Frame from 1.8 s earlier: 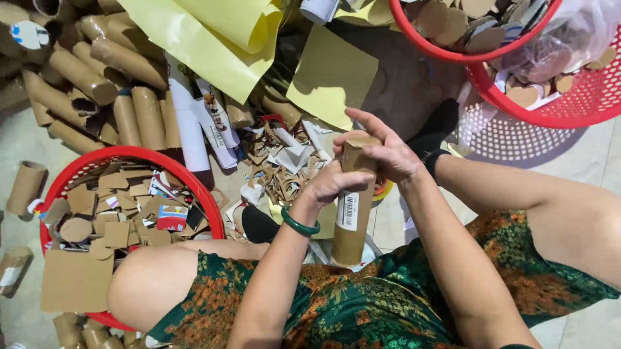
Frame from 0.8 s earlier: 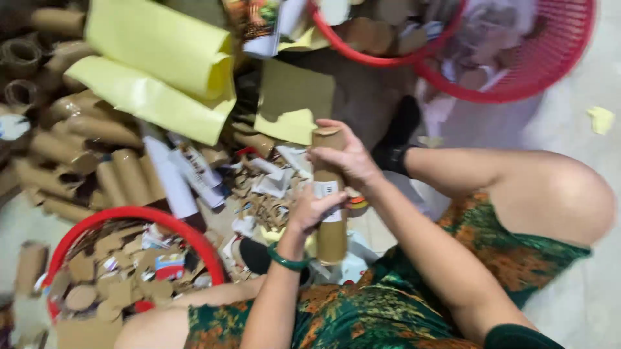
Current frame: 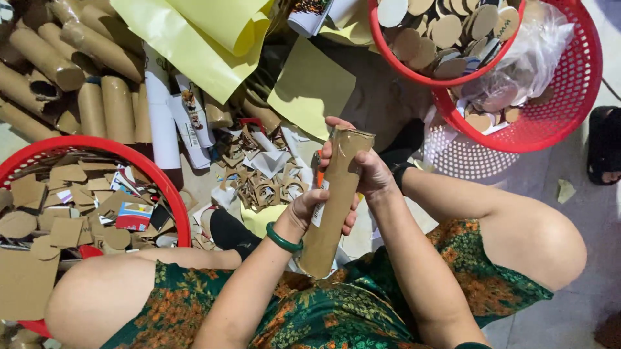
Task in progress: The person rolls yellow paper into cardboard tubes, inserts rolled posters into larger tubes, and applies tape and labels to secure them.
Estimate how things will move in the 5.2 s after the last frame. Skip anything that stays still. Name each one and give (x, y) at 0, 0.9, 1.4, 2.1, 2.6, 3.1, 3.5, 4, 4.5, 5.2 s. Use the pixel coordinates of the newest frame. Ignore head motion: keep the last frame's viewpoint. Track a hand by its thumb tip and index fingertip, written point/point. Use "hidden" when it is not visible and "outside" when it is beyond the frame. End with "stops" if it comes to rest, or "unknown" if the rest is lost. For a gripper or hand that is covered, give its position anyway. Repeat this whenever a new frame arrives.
capped cardboard tube with label: (333, 204) (330, 150) (312, 165) (248, 162) (248, 174) (239, 187) (225, 202) (73, 174) hidden hidden
orange tape dispenser: (318, 173) (318, 173) (318, 173) (334, 180) (290, 182) (249, 225) (243, 215) (276, 184) (270, 166) (292, 182)
large curled yellow paper sheets: (204, 34) (204, 34) (204, 34) (204, 34) (204, 34) (204, 34) (204, 34) (204, 34) (204, 34) (191, 12)
left hand: (326, 192)/(355, 204) (334, 177)/(309, 137) (320, 165)/(316, 141) (249, 154)/(223, 142) (256, 169)/(228, 157) (248, 186)/(219, 175) (229, 197)/(197, 192) (53, 272)/(61, 250) (161, 165)/(169, 159) (223, 46)/(177, 67)
right hand: (359, 156)/(329, 120) (313, 164)/(323, 136) (316, 176)/(319, 152) (325, 201)/(342, 163) (308, 176)/(313, 153) (270, 201)/(276, 172) (260, 200)/(264, 167) (283, 164)/(290, 138) (281, 159)/(287, 136) (291, 210)/(296, 175)

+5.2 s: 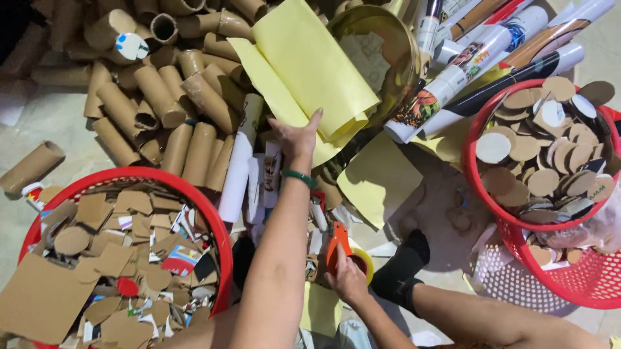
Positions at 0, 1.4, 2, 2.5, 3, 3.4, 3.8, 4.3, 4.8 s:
orange tape dispenser: (344, 255) (355, 263) stops
large curled yellow paper sheets: (306, 82) (375, 34) (315, 40) (335, 15) (382, 25) (364, 43) stops
small rolled poster with dark print: (272, 174) (272, 174) (272, 174) (272, 174) (272, 174) (272, 174) (277, 166) (270, 155) (294, 177)
short open cardboard tube: (293, 170) (293, 170) (293, 170) (293, 170) (293, 170) (293, 170) (299, 144) (319, 159) (326, 170)
left hand: (319, 112)/(269, 117) (357, 37)/(340, 30) (340, 72)/(335, 69) (333, 64)/(342, 69) (287, 74)/(296, 74) (295, 117)/(300, 121) (280, 175)/(266, 166) (269, 155)/(266, 153) (289, 170)/(291, 171)
right hand: (328, 277)/(343, 243) (381, 183)/(387, 170) (364, 83)/(376, 80) (376, 59)/(371, 54) (432, 15)/outside (356, 54)/(354, 52) (304, 167)/(307, 165) (326, 177)/(326, 173) (339, 205)/(328, 191)

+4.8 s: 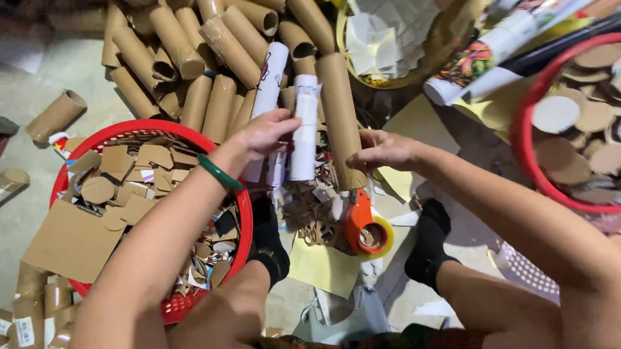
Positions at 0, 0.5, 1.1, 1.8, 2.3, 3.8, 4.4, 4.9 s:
small rolled poster with dark print: (305, 128) (361, 149) (334, 160) (311, 160) (300, 164) (308, 116) (300, 121) (308, 130)
short open cardboard tube: (341, 121) (390, 144) (358, 165) (354, 156) (346, 155) (333, 141) stops
long cardboard tube: (312, 24) (312, 24) (312, 24) (312, 24) (312, 24) (312, 24) (336, 45) (374, 23)
left hand: (299, 119)/(303, 121) (348, 144)/(352, 140) (339, 174)/(325, 160) (324, 170)/(300, 162) (314, 173)/(295, 164) (318, 134)/(307, 123) (312, 136)/(297, 128) (288, 135)/(279, 114)
right hand: (351, 161)/(341, 145) (386, 182)/(388, 174) (353, 198)/(354, 178) (350, 190)/(357, 167) (343, 189)/(351, 168) (307, 50)/(306, 14) (306, 19)/(314, 10) outside

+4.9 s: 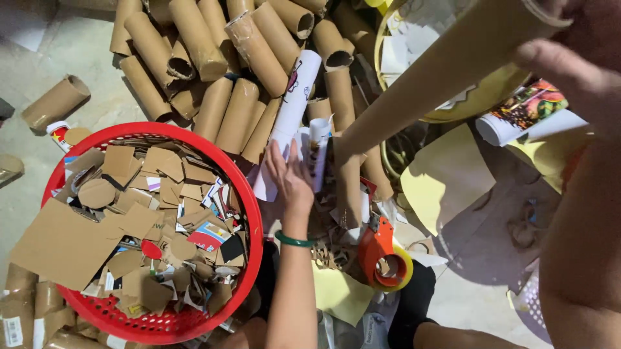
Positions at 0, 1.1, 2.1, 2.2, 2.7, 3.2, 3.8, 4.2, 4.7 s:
short open cardboard tube: (348, 184) (348, 184) (348, 184) (348, 184) (358, 177) (350, 177) (350, 152) stops
long cardboard tube: (441, 78) (412, 104) (352, 94) (361, 102) stops
long white rolled poster: (288, 121) (346, 105) (336, 78) stops
small rolled poster with yellow cartoon: (301, 179) (301, 179) (301, 179) (301, 179) (329, 165) (308, 157) (375, 169) (383, 180) (357, 136)
white barcode label: hidden hidden hidden hidden hidden hidden (364, 166) (377, 172) (377, 146)
left hand: (299, 161)/(292, 139) (349, 135)/(322, 113) (316, 122)/(311, 99) (306, 139)/(302, 130) (314, 174)/(313, 169) (310, 171)/(291, 161) (366, 176)/(361, 155) (377, 192)/(376, 181) (366, 165)/(340, 136)
right hand: (515, 53)/(515, 34) (449, 30)/(447, 38) (401, 75)/(399, 66) (385, 106)/(380, 99) (356, 169)/(369, 126) (360, 172)/(373, 134) (376, 174)/(378, 169) (403, 145)/(410, 142) (385, 150)/(385, 149)

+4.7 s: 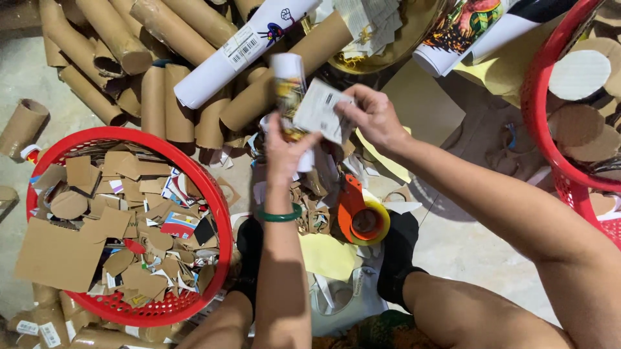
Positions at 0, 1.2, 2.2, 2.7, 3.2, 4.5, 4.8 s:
small rolled poster with yellow cartoon: (291, 109) (276, 81) (262, 108) stops
white barcode label: (324, 111) (324, 99) (310, 108) (344, 104) (342, 127) (320, 147) (307, 148)
left hand: (319, 134)/(288, 108) (341, 101)/(288, 75) (310, 108)/(274, 87) (328, 116)/(319, 105) (338, 129)/(336, 128) (290, 153)/(288, 147) (301, 175)/(299, 168)
right hand: (335, 112)/(337, 111) (348, 99)/(337, 96) (340, 117)/(340, 121) (345, 118)/(343, 121) (345, 128)/(350, 124) (335, 146)/(332, 141) (320, 143)/(317, 138)

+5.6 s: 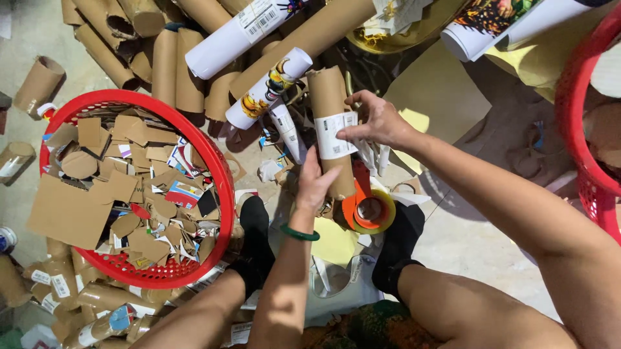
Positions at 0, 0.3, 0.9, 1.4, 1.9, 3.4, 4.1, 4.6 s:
short open cardboard tube: (333, 133) (347, 147) (346, 149) (336, 141) (322, 109) (322, 109) hidden hidden
small rolled poster with yellow cartoon: (269, 88) (269, 88) (258, 169) (287, 133) (350, 162) (271, 127) (273, 77) (303, 38)
white barcode label: (337, 135) (340, 154) (338, 150) (329, 146) hidden hidden hidden hidden
left hand: (338, 166)/(323, 139) (332, 154)/(352, 148) (303, 158)/(290, 135) (289, 147)/(272, 129) (339, 159)/(344, 138) (258, 103)/(277, 101) (287, 77)/(279, 52) (293, 52)/(331, 57)
right hand: (341, 134)/(347, 107) (341, 152)/(330, 119) (345, 132)/(350, 114) (341, 130)/(346, 101) (354, 128)/(361, 120) (346, 164)/(328, 150) (358, 110)/(341, 120) (388, 7)/outside

